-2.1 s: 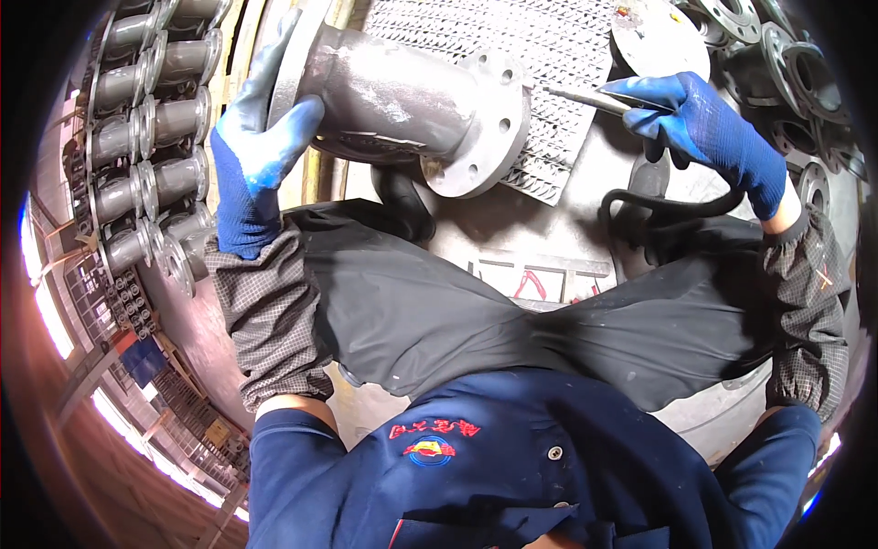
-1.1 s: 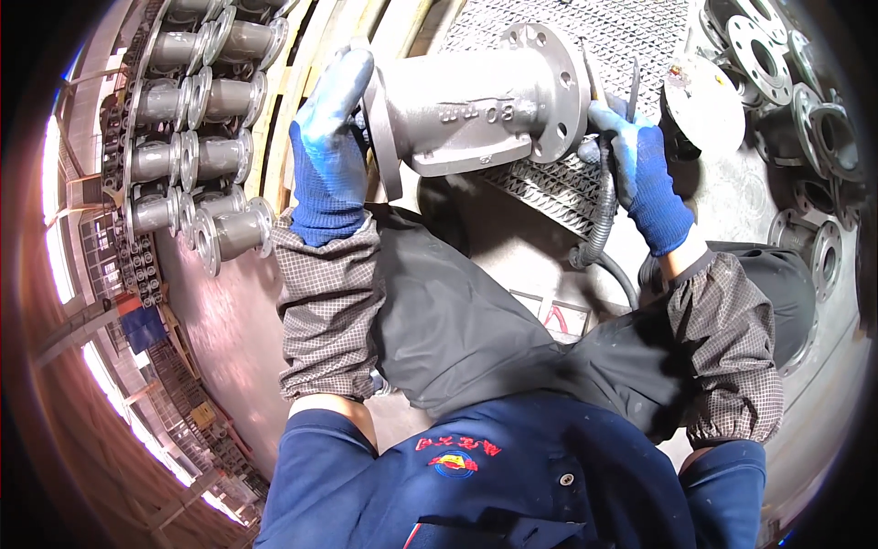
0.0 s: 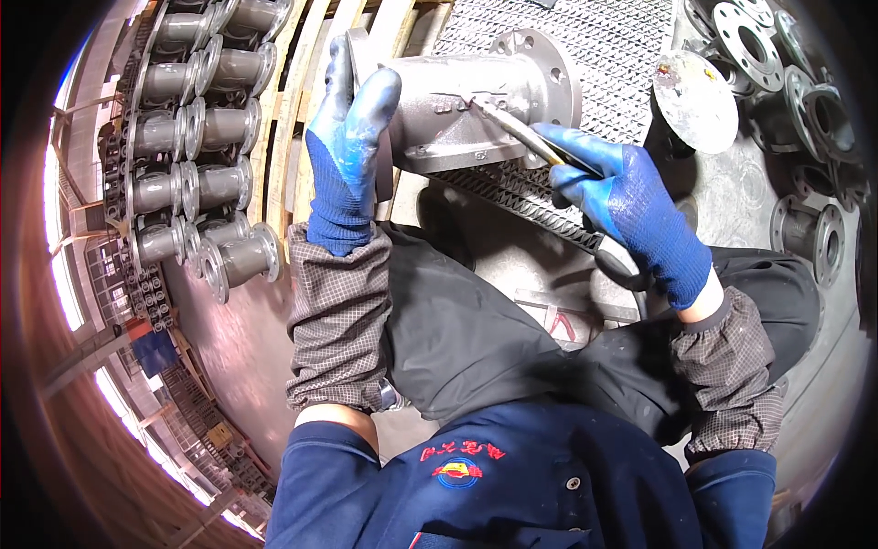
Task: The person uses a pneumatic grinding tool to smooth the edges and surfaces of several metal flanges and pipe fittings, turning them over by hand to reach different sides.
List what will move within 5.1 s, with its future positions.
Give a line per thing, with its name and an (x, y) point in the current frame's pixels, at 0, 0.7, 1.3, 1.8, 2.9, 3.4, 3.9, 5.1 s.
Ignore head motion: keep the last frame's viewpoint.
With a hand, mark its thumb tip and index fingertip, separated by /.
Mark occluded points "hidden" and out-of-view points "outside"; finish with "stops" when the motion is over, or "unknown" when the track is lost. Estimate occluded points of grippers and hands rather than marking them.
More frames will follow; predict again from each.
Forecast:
grey flanged metal valve casting: (460, 110) (462, 110) (466, 104) (474, 125) (452, 130) stops
pneumatic pencil grinder with hose: (524, 133) (545, 130) (347, 147) (370, 169) (602, 92) stops
thin metal scraper blade: (565, 154) (590, 153) (399, 118) (402, 192) (696, 184) (640, 258) (671, 180) (683, 150)
left hand: (393, 87)/(340, 51) (389, 105)/(389, 74) (293, 110)/(343, 62) (349, 109)/(371, 68) (352, 155)/(346, 115) (358, 153)/(348, 127) (336, 161)/(349, 132) (338, 164)/(346, 136)
right hand: (561, 174)/(542, 135) (577, 160)/(561, 128) (369, 192)/(364, 175) (394, 214)/(415, 226) (691, 191)/(660, 190) (663, 261)/(637, 259) (683, 224)/(678, 203) (709, 182)/(705, 161)

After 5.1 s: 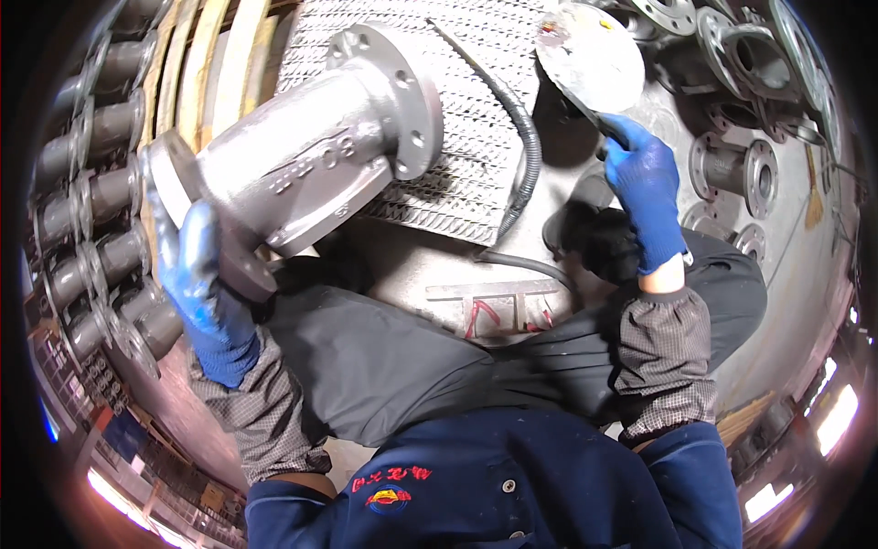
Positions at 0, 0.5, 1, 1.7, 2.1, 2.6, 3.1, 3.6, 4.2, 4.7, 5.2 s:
thin metal scraper blade: (583, 110) (403, 135) (382, 138) (386, 136) (383, 138) (376, 143) (391, 126) (380, 124) (374, 140) (370, 138) (379, 123)
left hand: (191, 233)/(197, 193) (200, 230)/(187, 175) (188, 236)/(213, 206) (208, 211)/(209, 179) (212, 219)/(210, 186) (198, 234)/(215, 202) (195, 218)/(213, 192) (197, 216)/(213, 186) (177, 225)/(222, 200) (211, 226)/(218, 209) (208, 227)/(208, 210)
right hand: (618, 141)/(610, 118) (461, 187)/(437, 148) (437, 188)/(415, 152) (440, 183)/(420, 147) (436, 186)/(416, 150) (444, 192)/(414, 152) (476, 159)/(439, 122) (472, 151)/(421, 114) (438, 179)/(411, 145) (440, 175)/(409, 139) (446, 169)/(419, 128)

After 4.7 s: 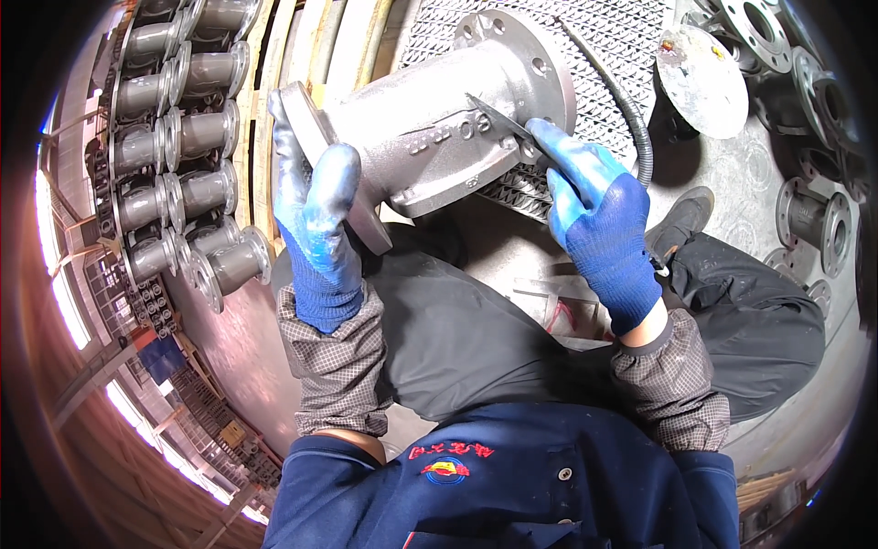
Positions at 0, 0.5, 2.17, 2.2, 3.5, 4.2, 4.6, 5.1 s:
grey flanged metal valve casting: (427, 128) (426, 127) (456, 196) (455, 197) (452, 203) (458, 192) (453, 190) (447, 188)
thin metal scraper blade: (503, 121) (514, 108) (551, 201) (550, 199) (533, 199) (553, 170) (614, 185) (686, 188)
left hand: (331, 173)/(338, 158) (323, 174)/(324, 159) (357, 194)/(367, 155) (359, 195)/(369, 156) (366, 200)/(375, 160) (371, 188)/(379, 160) (361, 187)/(370, 155) (356, 182)/(366, 149)
right hand: (564, 168)/(542, 129) (571, 164)/(551, 120) (598, 252)/(588, 210) (592, 253)/(580, 212) (594, 249)/(565, 210) (608, 223)/(587, 186) (592, 192)/(619, 135) (530, 111)/(565, 43)

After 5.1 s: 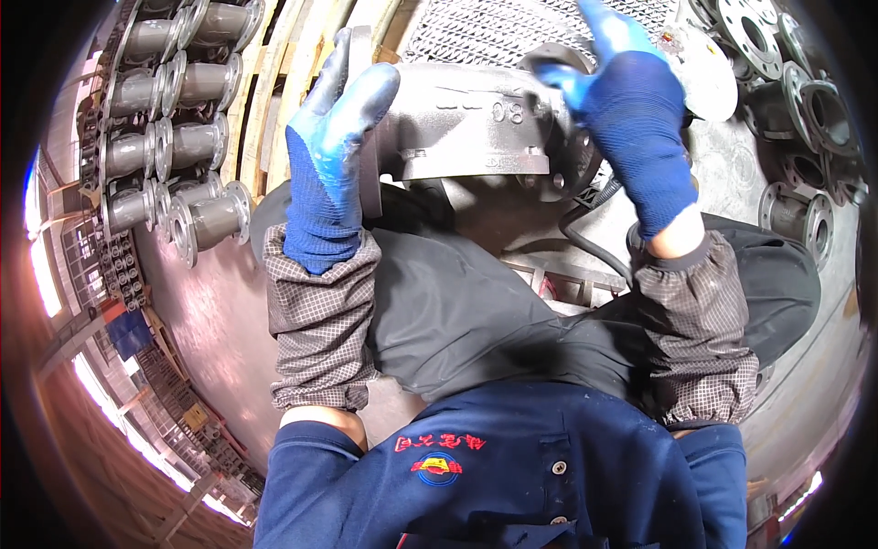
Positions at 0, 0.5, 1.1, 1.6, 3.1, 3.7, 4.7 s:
grey flanged metal valve casting: (466, 118) (487, 119) (448, 92) (549, 74) (551, 114) (469, 108) (450, 124)
thin metal scraper blade: (689, 131) (748, 142) (533, 43) (662, 26) (688, 40) (652, 96) (614, 137)
left hand: (375, 103)/(395, 68) (328, 53)/(357, 21) outside outside/(477, 11) (427, 66)/(467, 67) (393, 78)/(355, 42) (313, 108)/(342, 100)
right hand: (547, 66)/(583, 15) (699, 144)/(676, 112) (514, 65)/(505, 8) (650, 59)/(636, 35) (669, 87)/(655, 39) (605, 154)/(584, 128) (576, 154)/(553, 149)

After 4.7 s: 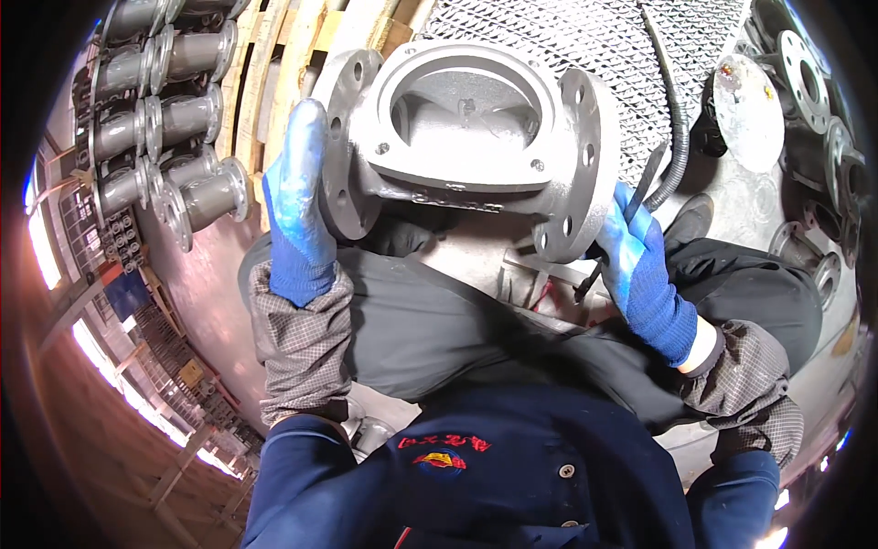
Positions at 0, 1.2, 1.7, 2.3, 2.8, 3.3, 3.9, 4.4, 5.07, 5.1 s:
grey flanged metal valve casting: (464, 144) (521, 82) (482, 91) (483, 114) (481, 77) (483, 123) (465, 93) (481, 114) (534, 119) (537, 118)
thin metal scraper blade: (645, 181) (693, 68) (664, 95) (685, 67) (655, 98) (708, 78) (664, 49) (661, 92) (682, 106) (684, 106)
left hand: (301, 119)/(338, 98) (435, 114)/(431, 42) (355, 122)/(357, 70) (322, 137)/(315, 58) (429, 153)/(335, 33) (361, 86)/(359, 19) (358, 89)/(360, 60) (387, 83)/(381, 21) (495, 62)/outside (492, 66)/outside
right hand: (600, 194)/(575, 178) (656, 79)/(634, 76) (623, 123)/(609, 102) (632, 98)/(625, 101) (601, 148)/(598, 113) (666, 74)/(641, 80) (632, 61)/(603, 84) (609, 139)/(602, 114) (652, 111)/(629, 115) (650, 107)/(625, 113)

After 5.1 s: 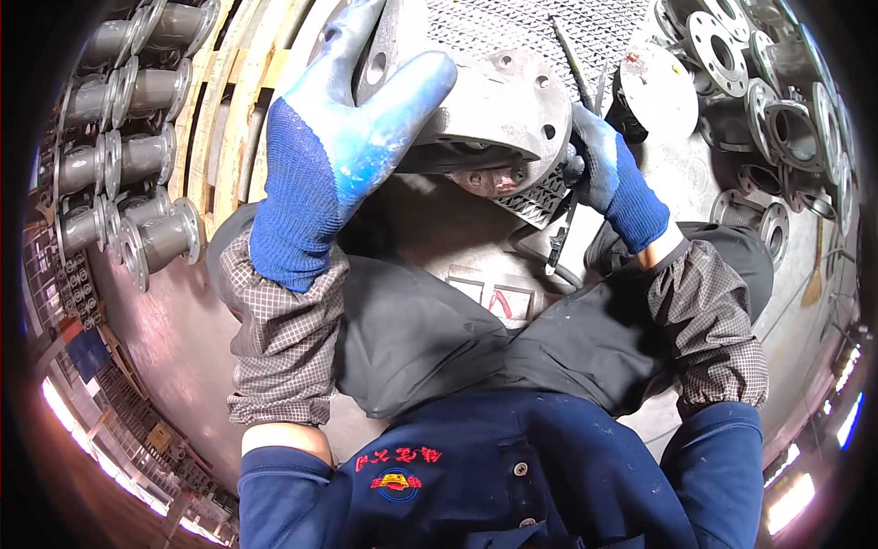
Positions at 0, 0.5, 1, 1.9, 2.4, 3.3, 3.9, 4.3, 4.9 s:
grey flanged metal valve casting: (466, 117) (448, 118) (413, 111) (471, 126) (451, 136) (449, 122) (458, 129) (458, 126) (445, 125)
pneumatic pencil grinder with hose: (573, 62) (573, 62) (569, 43) (592, 90) (568, 84) (564, 66) stops
thin metal scraper blade: (599, 93) (661, 63) (654, 88) (637, 136) (646, 135) (653, 152) (656, 138) (648, 115) (646, 107)
left hand: (425, 62)/outside (392, 61)/(370, 6) (322, 78)/(335, 26) (432, 118)/(374, 30) (451, 155)/(398, 42) (421, 156)/(375, 50) (427, 147)/(391, 41) (414, 146)/(375, 41) (403, 152)/(355, 53)
right hand: (569, 101)/(548, 110) (635, 75)/(605, 94) (553, 52)/(567, 58) (607, 135)/(563, 133) (615, 132)/(575, 135) (638, 180)/(631, 164) (652, 170)/(659, 139) (644, 153)/(651, 124) (638, 156)/(649, 126)

